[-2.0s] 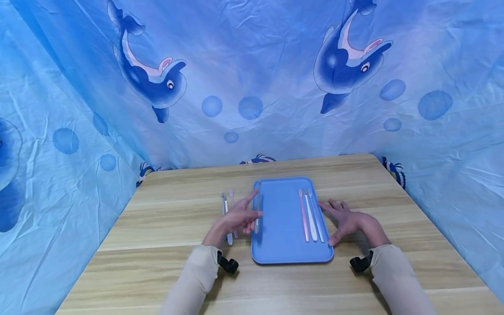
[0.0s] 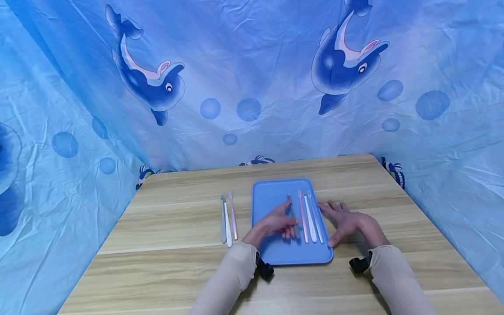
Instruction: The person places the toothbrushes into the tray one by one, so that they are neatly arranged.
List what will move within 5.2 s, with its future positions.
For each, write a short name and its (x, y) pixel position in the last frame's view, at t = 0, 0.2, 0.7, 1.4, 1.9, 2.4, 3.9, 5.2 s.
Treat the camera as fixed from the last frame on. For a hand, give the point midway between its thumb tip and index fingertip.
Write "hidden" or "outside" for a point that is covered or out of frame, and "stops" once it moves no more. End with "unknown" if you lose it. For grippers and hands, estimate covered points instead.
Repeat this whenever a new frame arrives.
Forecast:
left hand: (293, 212) (295, 212) (294, 212) (293, 212) (281, 201) (268, 195) (221, 193) (215, 216)

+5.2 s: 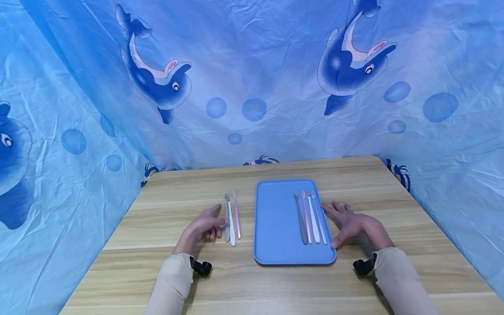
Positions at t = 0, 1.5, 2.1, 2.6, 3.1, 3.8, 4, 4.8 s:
light gray toothbrush: (227, 218) (223, 216) (222, 215) (221, 211) (223, 204) (231, 200) (234, 199) (251, 201)
left hand: (219, 215) (219, 215) (218, 215) (217, 210) (219, 203) (227, 199) (231, 198) (249, 199)

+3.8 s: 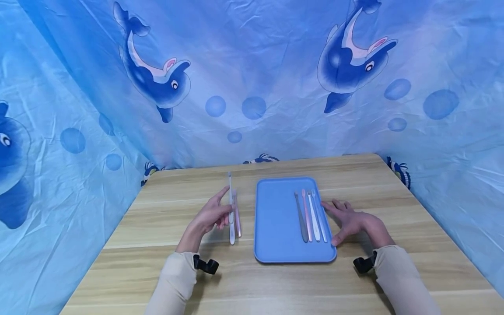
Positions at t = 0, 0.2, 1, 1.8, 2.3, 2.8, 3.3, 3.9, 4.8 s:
light gray toothbrush: (231, 199) (234, 198) (251, 200) (269, 204) (277, 207) (282, 208) (288, 210) (292, 214) (295, 217)
left hand: (227, 197) (230, 197) (248, 198) (267, 201) (275, 204) (280, 206) (288, 208) (292, 213) (293, 216)

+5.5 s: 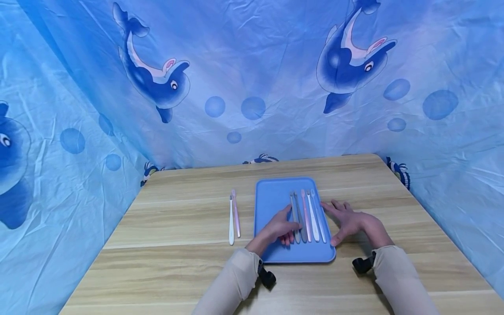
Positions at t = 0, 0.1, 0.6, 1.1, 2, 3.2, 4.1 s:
left hand: (293, 216) (293, 216) (293, 214) (286, 207) (269, 203) (240, 202) (221, 206)

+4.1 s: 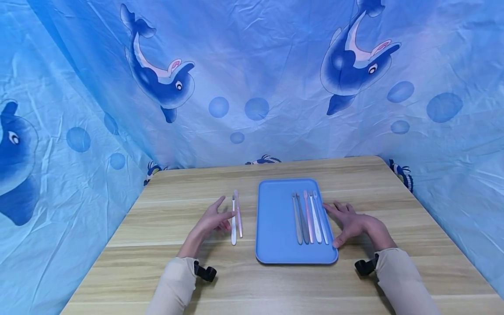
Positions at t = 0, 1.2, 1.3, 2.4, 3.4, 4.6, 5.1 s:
white toothbrush: (234, 220) (234, 219) (233, 219) (232, 218) (228, 218) (230, 210) (238, 209)
left hand: (224, 205) (225, 216) (226, 217) (224, 218) (224, 217) (225, 209) (234, 206)

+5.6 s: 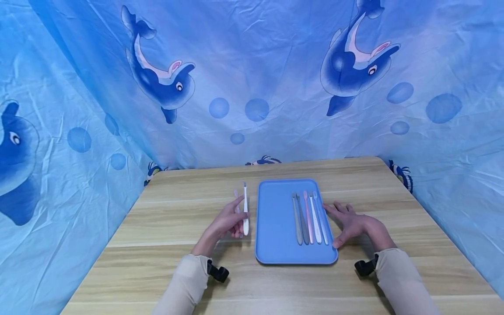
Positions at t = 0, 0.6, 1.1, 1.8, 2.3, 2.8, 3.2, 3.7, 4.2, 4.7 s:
white toothbrush: (246, 209) (259, 210) (269, 211) (282, 215) (288, 217) (291, 217) stops
left hand: (242, 206) (256, 207) (266, 209) (280, 212) (286, 213) (290, 214) (290, 215) (289, 216) (289, 216) (269, 203)

